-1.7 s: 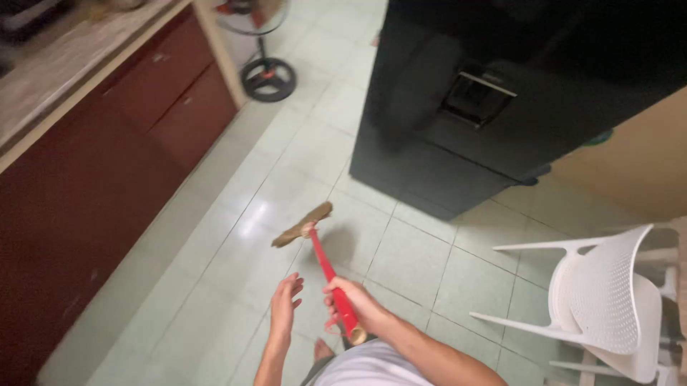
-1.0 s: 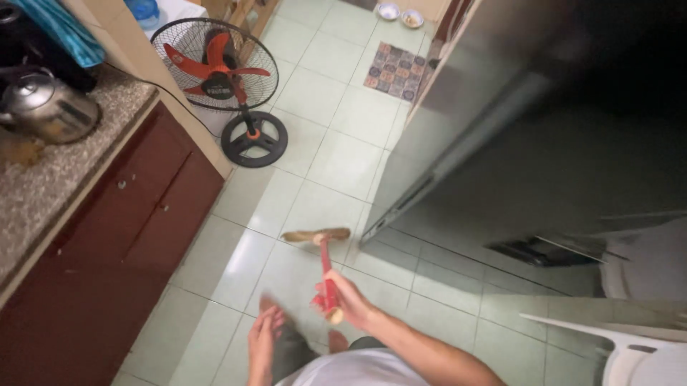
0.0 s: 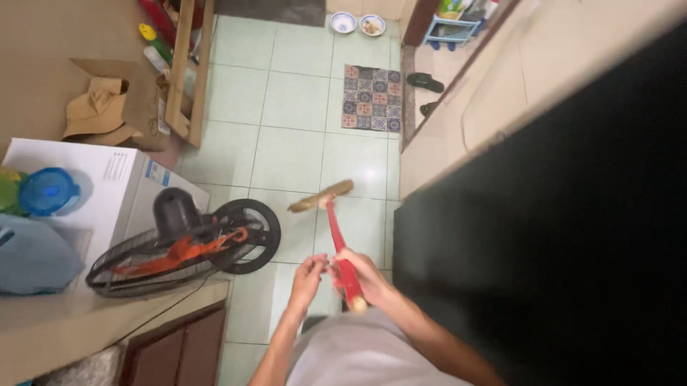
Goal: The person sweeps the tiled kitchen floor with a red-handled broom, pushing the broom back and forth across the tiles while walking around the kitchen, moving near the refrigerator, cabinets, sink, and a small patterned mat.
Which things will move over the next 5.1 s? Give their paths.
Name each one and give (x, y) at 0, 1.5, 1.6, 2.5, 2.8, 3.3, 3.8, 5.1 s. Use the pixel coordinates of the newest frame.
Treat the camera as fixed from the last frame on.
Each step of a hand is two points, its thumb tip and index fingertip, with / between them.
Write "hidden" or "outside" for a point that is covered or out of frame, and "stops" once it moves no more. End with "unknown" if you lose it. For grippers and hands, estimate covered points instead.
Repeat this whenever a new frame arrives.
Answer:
red-handled broom: (336, 232) outside outside outside outside outside outside outside
left hand: (320, 262)/(326, 259) outside outside outside outside outside outside outside
right hand: (338, 256)/(332, 261) outside outside outside outside outside outside outside

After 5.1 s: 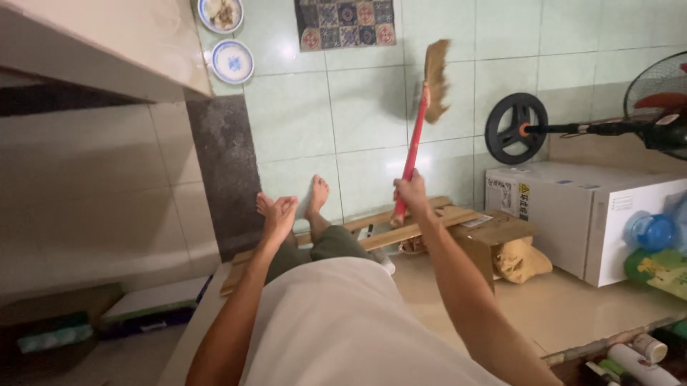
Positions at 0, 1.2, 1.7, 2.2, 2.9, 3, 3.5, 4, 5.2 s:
red-handled broom: (416, 137) (350, 154) (304, 159) (364, 148) (272, 174) (316, 160) (313, 145) (393, 138) (410, 23)
left hand: (296, 200)/(292, 196) (283, 204)/(278, 200) (279, 201)/(276, 198) (294, 203)/(291, 199) (274, 209)/(271, 205) (278, 206)/(273, 202) (293, 197)/(292, 195) (312, 180)/(310, 178) (375, 92)/(371, 93)
right hand: (396, 181)/(401, 176) (358, 207)/(359, 204) (342, 192)/(337, 188) (367, 200)/(365, 204) (328, 202)/(325, 203) (357, 189)/(363, 199) (342, 201)/(338, 191) (404, 180)/(406, 182) (422, 87)/(419, 80)

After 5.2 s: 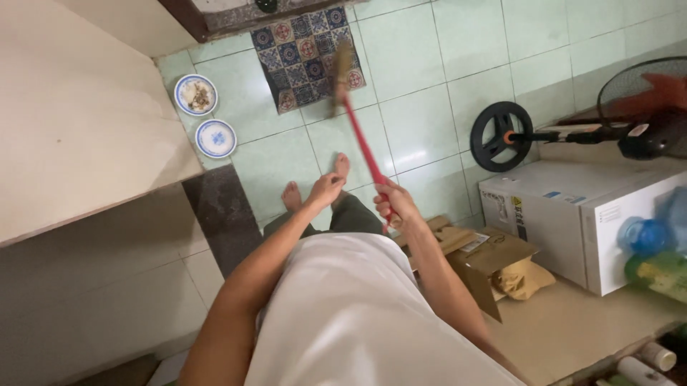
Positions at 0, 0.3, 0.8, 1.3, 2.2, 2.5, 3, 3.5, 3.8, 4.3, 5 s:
red-handled broom: (357, 132) (387, 109) (425, 70) (345, 104) (340, 101) (362, 110) (365, 94) (347, 83) (291, 50) (188, 14) (312, 43)
left hand: (343, 180)/(341, 177) (355, 158)/(350, 156) (370, 128)/(366, 129) (353, 133)/(339, 109) (360, 135)/(352, 141) (363, 143)/(359, 144) (360, 139)/(355, 143) (336, 128)/(337, 133) (330, 112)/(332, 115) (297, 105)/(301, 103) (312, 111)/(315, 111)
right hand: (379, 188)/(376, 178) (420, 149)/(419, 153) (440, 116)/(435, 110) (378, 138)/(370, 133) (389, 155)/(383, 145) (410, 148)/(402, 143) (401, 143)/(395, 133) (377, 119)/(374, 113) (369, 78)/(366, 63) (244, 16)/(241, 11) (368, 52)/(363, 63)

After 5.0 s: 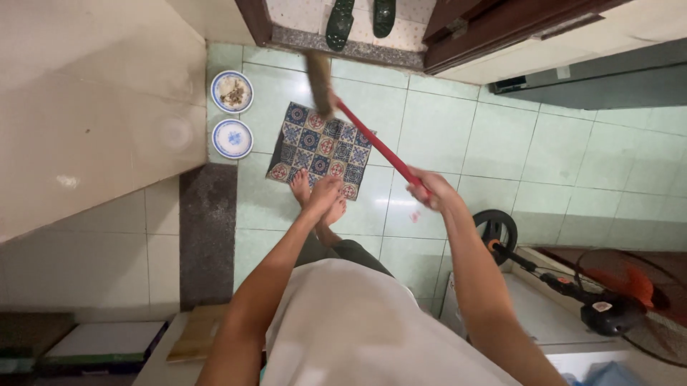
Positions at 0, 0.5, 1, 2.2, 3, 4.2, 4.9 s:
red-handled broom: (367, 134) (394, 159) (433, 166) (466, 209) (413, 209) (248, 289) (262, 307)
left hand: (339, 182)/(341, 181) (352, 188)/(351, 195) (357, 200)/(357, 198) (385, 216)/(381, 214) (371, 221)/(366, 218) (255, 267)/(255, 265) (272, 263)/(274, 260)
right hand: (413, 167)/(405, 172) (409, 220)/(405, 210) (448, 211)/(445, 210) (462, 262)/(462, 246) (435, 264)/(426, 251) (281, 309)/(287, 315) (307, 349)/(303, 332)

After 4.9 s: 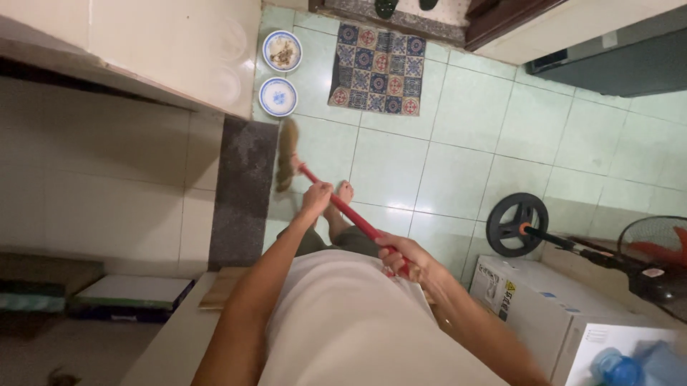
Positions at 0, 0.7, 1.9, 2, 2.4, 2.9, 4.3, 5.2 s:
red-handled broom: (335, 200) (333, 160) (268, 63) (262, 70) (272, 91) (279, 162) (335, 209) (457, 126)
left hand: (330, 184)/(329, 186) (323, 189)/(323, 190) (303, 184)/(306, 184) (306, 187)/(305, 190) (303, 195)/(306, 203) (305, 198)/(305, 194) (329, 206)/(326, 207) (413, 164)/(411, 168)
right hand: (381, 239)/(372, 231) (374, 177)/(368, 174) (296, 119)/(292, 111) (283, 117)/(279, 110) (297, 121)/(296, 128) (316, 191)/(321, 197) (372, 245)/(369, 246) (473, 187)/(463, 180)

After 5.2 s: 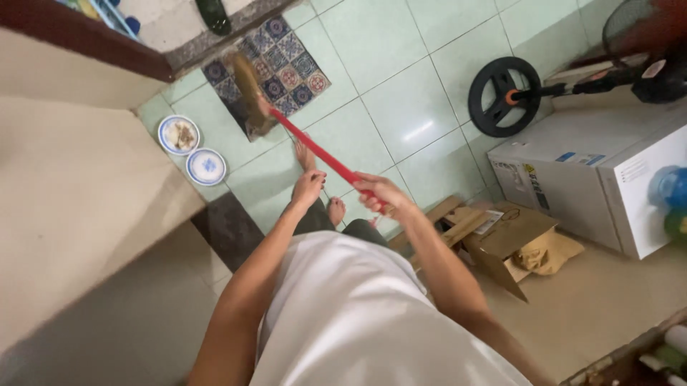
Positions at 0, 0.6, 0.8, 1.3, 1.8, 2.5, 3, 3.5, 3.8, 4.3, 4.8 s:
red-handled broom: (306, 140) (378, 46) (348, 31) (316, 15) (316, 38) (383, 10) (466, 14) (395, 104) (334, 163) (448, 37) (329, 215)
left hand: (321, 176)/(324, 177) (312, 115)/(312, 114) (306, 104)/(308, 105) (312, 89)/(314, 92) (300, 72)/(298, 78) (339, 72)/(338, 77) (378, 70)/(376, 77) (363, 83)/(355, 87) (348, 102)/(352, 104) (364, 73)/(359, 75) (319, 182)/(319, 180)
right hand: (358, 185)/(355, 174) (406, 103)/(409, 96) (387, 82)/(387, 77) (366, 68)/(366, 63) (360, 68)/(352, 67) (415, 65)/(408, 62) (442, 60)/(453, 53) (350, 137)/(354, 145) (314, 157)/(306, 163) (393, 59)/(398, 62) (296, 193)/(295, 200)

